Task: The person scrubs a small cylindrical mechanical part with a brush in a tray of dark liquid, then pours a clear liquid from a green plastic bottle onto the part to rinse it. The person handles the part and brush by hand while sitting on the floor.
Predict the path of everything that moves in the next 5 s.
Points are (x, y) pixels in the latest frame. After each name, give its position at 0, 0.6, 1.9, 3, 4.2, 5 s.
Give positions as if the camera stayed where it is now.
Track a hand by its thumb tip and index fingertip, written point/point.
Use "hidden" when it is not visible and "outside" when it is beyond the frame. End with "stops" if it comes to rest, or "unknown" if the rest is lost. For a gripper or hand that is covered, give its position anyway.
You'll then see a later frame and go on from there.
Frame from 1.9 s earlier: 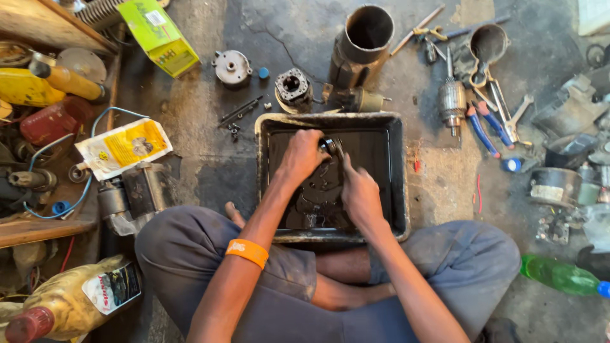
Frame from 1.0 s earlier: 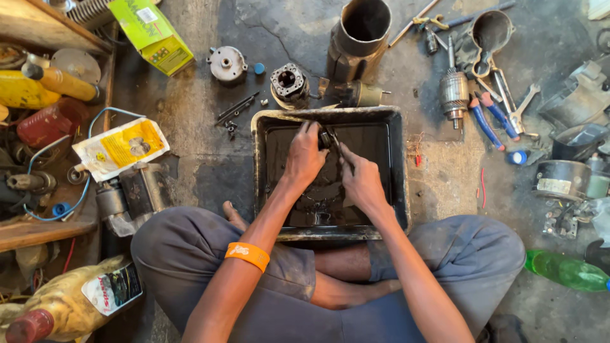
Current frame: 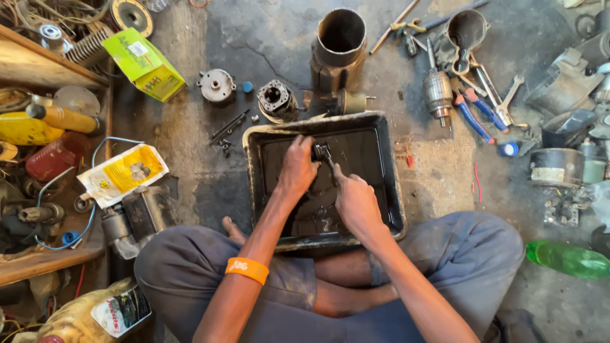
small cylindrical metal gear part: (318, 152) (315, 140) (334, 143) (337, 145) (335, 136) (337, 144)
toothbrush with pale handle: (335, 171) (340, 180) (352, 164) (354, 159) (354, 153) (351, 161)
left hand: (319, 159)/(313, 137) (315, 151)/(307, 126) (329, 153)/(336, 133) (333, 157)/(337, 141) (330, 145)/(335, 125) (335, 160)/(334, 146)
right hand: (346, 183)/(337, 159) (346, 186)/(338, 171) (351, 166)/(349, 149) (352, 166)/(350, 153) (353, 162)/(352, 148) (358, 178)/(352, 158)

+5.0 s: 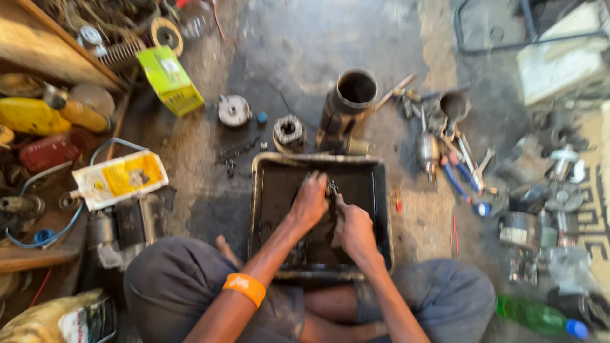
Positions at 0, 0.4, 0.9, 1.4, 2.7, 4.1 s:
toothbrush with pale handle: (339, 206) (341, 211) (341, 212) (343, 226) (333, 204) (332, 216)
left hand: (324, 203)/(324, 190) (324, 203)/(322, 189) (325, 200)/(319, 184) stops
right hand: (344, 222)/(340, 203) (345, 223)/(338, 204) (340, 223)/(338, 208) (349, 240)/(346, 226) (335, 212)/(330, 195) (333, 223)/(331, 200)

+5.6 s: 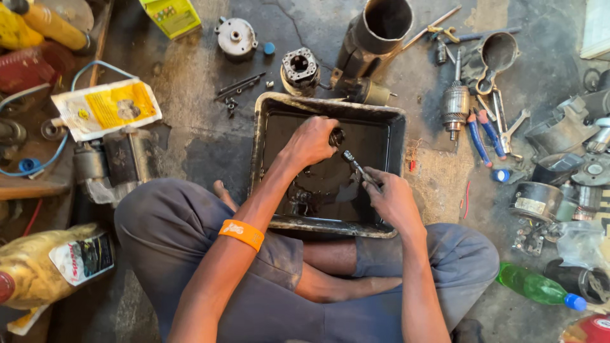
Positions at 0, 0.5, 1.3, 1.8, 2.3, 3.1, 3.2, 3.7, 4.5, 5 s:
small cylindrical metal gear part: (335, 137) (324, 144) (335, 155) (343, 133) (345, 137) (352, 136) (352, 141) (350, 135) (345, 140) (357, 123)
toothbrush with pale handle: (362, 172) (357, 172) (361, 171) (363, 154) (354, 158) (389, 208) (385, 211) (384, 226) stops
green plastic bottle with blue cap: (537, 286) (537, 286) (537, 286) (537, 286) (537, 286) (537, 286) (537, 286) (537, 286) (515, 276) (574, 288)
left hand: (337, 147)/(336, 126) (322, 135)/(319, 116) (330, 151)/(334, 127) (335, 153)/(332, 142) (337, 148)/(332, 136) (346, 153)/(342, 134) (350, 151)/(346, 133) (348, 148)/(343, 129) (343, 150)/(337, 133) (354, 129)/(351, 136)
right hand: (365, 183)/(367, 169) (359, 178)/(359, 164) (360, 175)/(362, 162) (362, 170)/(361, 151) (360, 174)/(361, 148) (382, 223)/(387, 200) (382, 229)/(385, 209) (507, 306)/(490, 290) (541, 299)/(510, 255) outside/(586, 274)

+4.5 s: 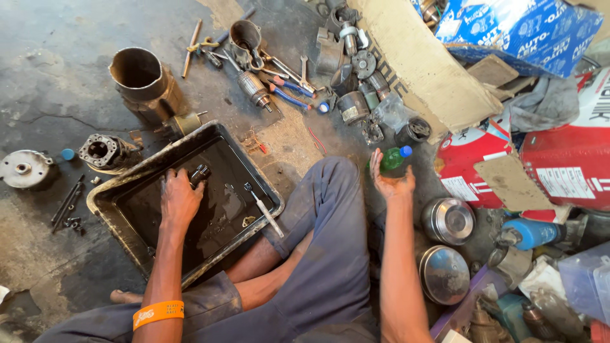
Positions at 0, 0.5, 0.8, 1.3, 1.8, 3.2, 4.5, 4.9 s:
small cylindrical metal gear part: (198, 175) (194, 156) (202, 168) (188, 178) (193, 174) (181, 177) (188, 172) (185, 173)
green plastic bottle with blue cap: (391, 163) (412, 141) (368, 75) (255, 95) (252, 110) (260, 123) (268, 120) (270, 122)
left hand: (203, 184)/(188, 175) (196, 162)/(200, 168) (192, 161)/(202, 162) (179, 182)/(185, 178) (184, 174)/(188, 170) (180, 174)/(183, 173) (188, 175)/(189, 168) (189, 174)/(183, 170)
right hand: (414, 163)/(376, 153) (429, 129)/(407, 127) (387, 69)/(355, 71) (228, 118)/(233, 86) (214, 139)/(228, 99) (235, 142)/(246, 111) (252, 131)/(253, 111) (254, 133)/(255, 112)

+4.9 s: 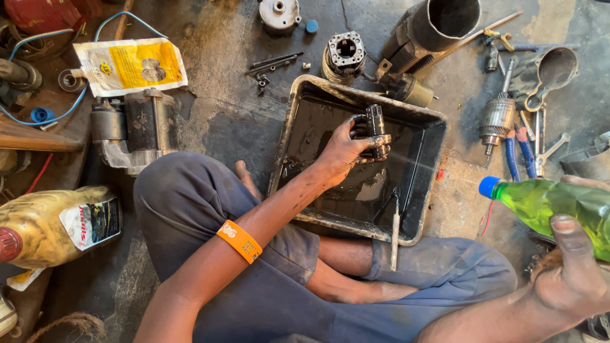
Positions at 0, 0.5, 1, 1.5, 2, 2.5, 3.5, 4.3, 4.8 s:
small cylindrical metal gear part: (377, 132) (382, 139) (377, 144) (377, 144) (370, 146) (364, 145) (360, 136) (369, 160) (380, 133)
green plastic bottle with blue cap: (558, 211) (561, 204) (563, 209) (563, 211) (559, 213) (542, 225) (544, 225) (561, 192) outside
left hand: (381, 138)/(376, 127) (373, 142)/(380, 138) (372, 135)/(382, 142) (375, 136)/(381, 141) (373, 133)/(378, 144) (365, 128)/(370, 140) (367, 124)/(366, 134) (381, 150)/(379, 153) (389, 149)/(387, 122)
right hand: (558, 221)/(573, 199) (571, 221)/(586, 199) (576, 227)/(582, 202) (578, 229)/(586, 206) (567, 229)/(569, 205) (533, 236)/(548, 214) (526, 232)/(569, 206) (537, 195)/(571, 174) (571, 170)/(606, 154)

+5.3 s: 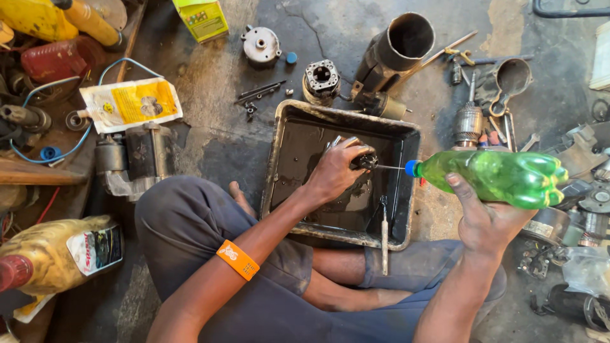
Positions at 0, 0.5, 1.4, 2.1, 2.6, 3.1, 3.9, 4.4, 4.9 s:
small cylindrical metal gear part: (363, 160) (364, 161) (361, 168) (354, 182) (358, 181) (361, 186) (362, 180) (362, 177) (362, 175)
green plastic bottle with blue cap: (493, 176) (471, 171) (462, 176) (476, 180) (474, 182) (482, 194) (458, 188) (434, 178) (429, 175)
left hand: (369, 171)/(372, 149) (363, 172)/(373, 153) (368, 176)/(359, 167) (357, 161)/(367, 177) (365, 177)/(363, 173) (373, 173)/(360, 182) (358, 162)/(363, 173) stops
right hand: (451, 175)/(500, 148) (433, 169)/(472, 145) (423, 176)/(462, 151) (433, 176)/(463, 160) (429, 179)/(462, 158) (434, 192)/(470, 169) (418, 191)/(448, 162) (398, 181)/(420, 160) (394, 180)/(418, 159)

